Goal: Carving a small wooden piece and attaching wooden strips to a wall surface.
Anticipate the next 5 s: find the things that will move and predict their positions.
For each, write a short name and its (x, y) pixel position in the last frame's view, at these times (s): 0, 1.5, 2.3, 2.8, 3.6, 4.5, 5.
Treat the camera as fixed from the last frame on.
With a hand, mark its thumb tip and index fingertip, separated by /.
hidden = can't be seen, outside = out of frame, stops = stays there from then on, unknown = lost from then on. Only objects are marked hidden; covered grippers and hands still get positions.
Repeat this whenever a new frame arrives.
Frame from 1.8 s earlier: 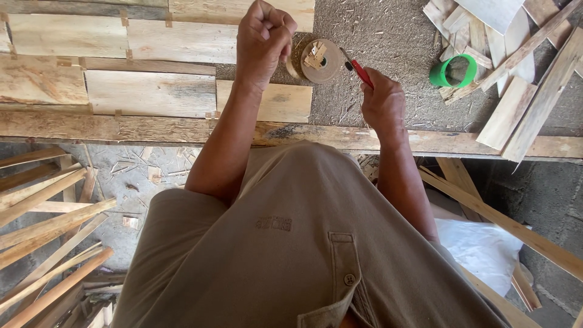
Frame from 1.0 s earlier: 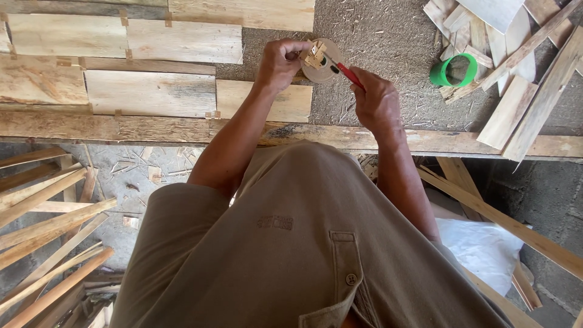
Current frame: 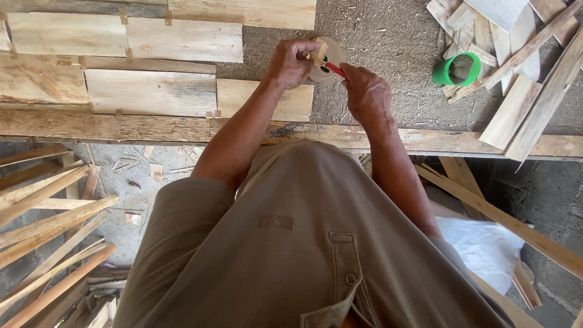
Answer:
red utility knife: (335, 69) (346, 77) (340, 72) (340, 71) (348, 70) (344, 67) (336, 66)
left hand: (312, 59)/(318, 48) (314, 58)/(315, 55) (317, 59)/(311, 52) (309, 59)/(315, 44) (307, 55)/(308, 55) (306, 51)/(308, 47) (310, 58)/(316, 42)
right hand: (345, 80)/(343, 68) (353, 87)/(355, 86) (348, 81)/(347, 70) (349, 79)/(347, 69) (353, 78)/(352, 67) (351, 75)/(347, 64) (345, 76)/(342, 64)

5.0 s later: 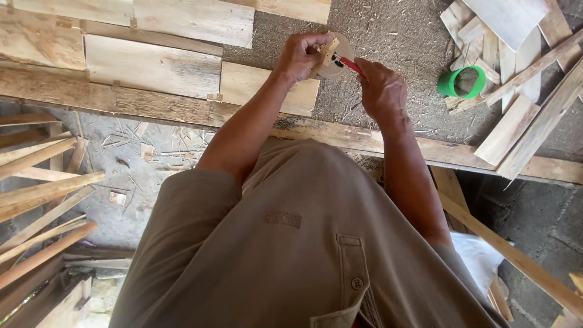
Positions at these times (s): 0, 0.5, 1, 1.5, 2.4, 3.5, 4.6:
red utility knife: (350, 65) (347, 65) (344, 65) (344, 67) (352, 74) stops
left hand: (324, 54)/(331, 39) (327, 54)/(334, 39) (327, 53)/(333, 41) (328, 54)/(334, 40) (318, 51)/(321, 47) (319, 54)/(318, 47) (325, 57)/(327, 41)
right hand: (358, 75)/(356, 63) (354, 75)/(353, 62) (352, 77)/(351, 65) (352, 78)/(352, 65) (358, 85)/(360, 87) (363, 83)/(364, 72) (360, 84)/(359, 75)

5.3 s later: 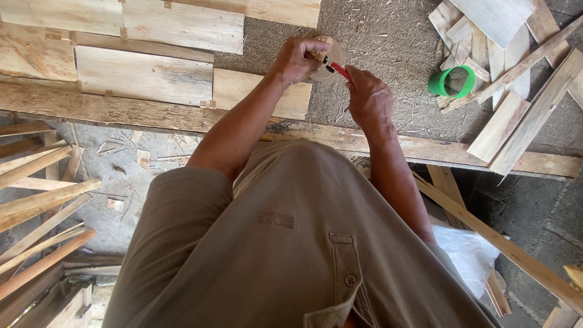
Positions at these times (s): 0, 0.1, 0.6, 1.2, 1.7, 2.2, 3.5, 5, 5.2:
red utility knife: (340, 70) (339, 70) (336, 71) (346, 81) (350, 80) (343, 77) (337, 77) (351, 75) (351, 74)
left hand: (321, 62)/(327, 48) (322, 60)/(327, 49) (321, 63)/(329, 53) (316, 60)/(320, 58) (316, 63)/(317, 58) (318, 59)/(317, 51) (323, 62)/(333, 48) (322, 53)/(322, 46) (318, 49)/(314, 32)
right hand: (348, 80)/(348, 71) (348, 80)/(347, 71) (344, 84)/(346, 81) (353, 93)/(354, 95) (356, 90)/(356, 88) (349, 88)/(350, 77) (345, 89)/(346, 87) (356, 88)/(358, 80) (356, 87)/(359, 76)

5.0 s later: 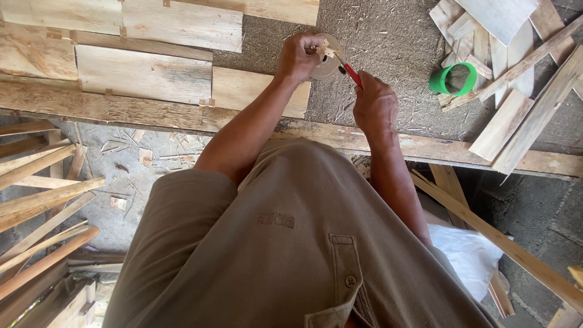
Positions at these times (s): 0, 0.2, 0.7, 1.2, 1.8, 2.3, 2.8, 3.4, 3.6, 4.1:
red utility knife: (352, 73) (352, 73) (360, 70) (391, 64) (396, 53) (441, 12) (357, 34) (397, 43) (404, 44) (371, 46)
strip of brown paper tape: (322, 50) (316, 48) (315, 63) (359, 62) (371, 64) (362, 23) (337, 29) (259, 27) (255, 41) (298, 47)
left hand: (322, 52)/(323, 44) (318, 48)/(314, 31) (321, 33)/(324, 19) (374, 46)/(377, 33) (369, 46)/(368, 28) (315, 26)/(313, 27) (340, 41)/(331, 34) outside outside (303, 38)/(294, 40)
right hand: (357, 86)/(359, 78) (356, 85)/(360, 74) (364, 80)/(368, 69) (391, 76)/(396, 60) (373, 66)/(373, 65) (425, 18)/(415, 19) (350, 49)/(338, 58) (376, 61)/(373, 51) (380, 64)/(378, 54) (351, 71)/(354, 61)

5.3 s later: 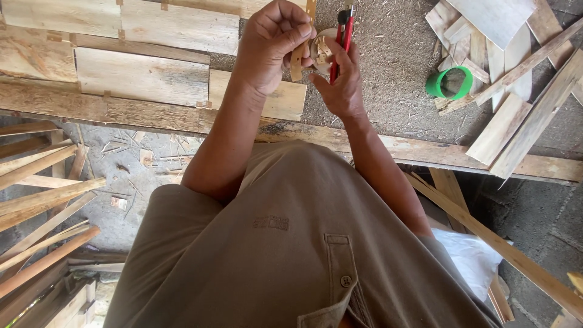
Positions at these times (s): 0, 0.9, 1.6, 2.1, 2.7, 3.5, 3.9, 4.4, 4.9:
red utility knife: (343, 36) (355, 80) (343, 71) (342, 70) (340, 69) (347, 74) (358, 77) (353, 75) (342, 71)
strip of brown paper tape: (298, 56) (309, 80) (307, 88) (306, 88) (305, 90) (303, 93) (301, 97) (305, 89) (304, 90)
left hand: (305, 24)/(303, 23) (321, 61)/(324, 52) (322, 58)/(329, 45) (324, 56)/(330, 46) (326, 57)/(331, 46) (319, 58)/(330, 41) (323, 54)/(326, 55) (322, 58)/(323, 50) (319, 60)/(326, 49)
right hand: (310, 75)/(326, 40) (346, 102)/(341, 90) (357, 86)/(349, 66) (359, 85)/(348, 64) (363, 85)/(348, 64) (365, 95)/(355, 73) (371, 94)/(364, 72) (365, 88)/(360, 69) (361, 83)/(348, 66)

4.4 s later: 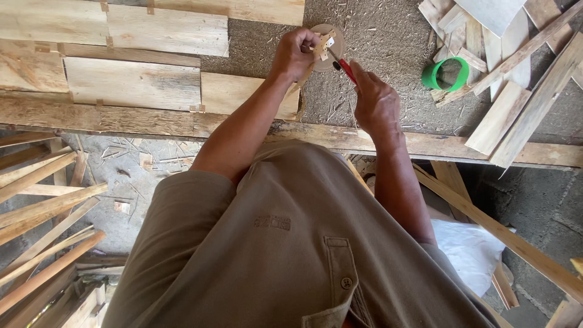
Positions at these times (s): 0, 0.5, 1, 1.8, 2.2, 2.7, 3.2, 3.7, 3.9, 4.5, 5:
red utility knife: (347, 69) (336, 66) (333, 63) (332, 68) (348, 72) (343, 69) (333, 69) (331, 68) (331, 68) (327, 70) (342, 79)
strip of brown paper tape: (300, 86) (299, 86) (298, 85) (300, 90) (298, 92) (303, 85) (301, 86) (301, 86) (301, 86) (301, 88) (310, 71)
left hand: (315, 53)/(316, 45) (313, 55)/(319, 43) (315, 53)/(321, 43) (314, 51)/(325, 36) (316, 52)/(319, 51) (316, 54)/(315, 49) (314, 60)/(322, 48) (316, 60)/(321, 49) (316, 60)/(322, 49) (314, 61)/(324, 48) (309, 49)/(319, 44)
right hand: (360, 82)/(353, 62) (356, 77)/(342, 60) (354, 76)/(338, 59) (354, 86)/(342, 65) (369, 93)/(356, 68) (360, 82)/(351, 64) (353, 82)/(339, 65) (355, 85)/(337, 66) (353, 84)/(337, 66) (348, 86)/(334, 66) (363, 98)/(349, 76)

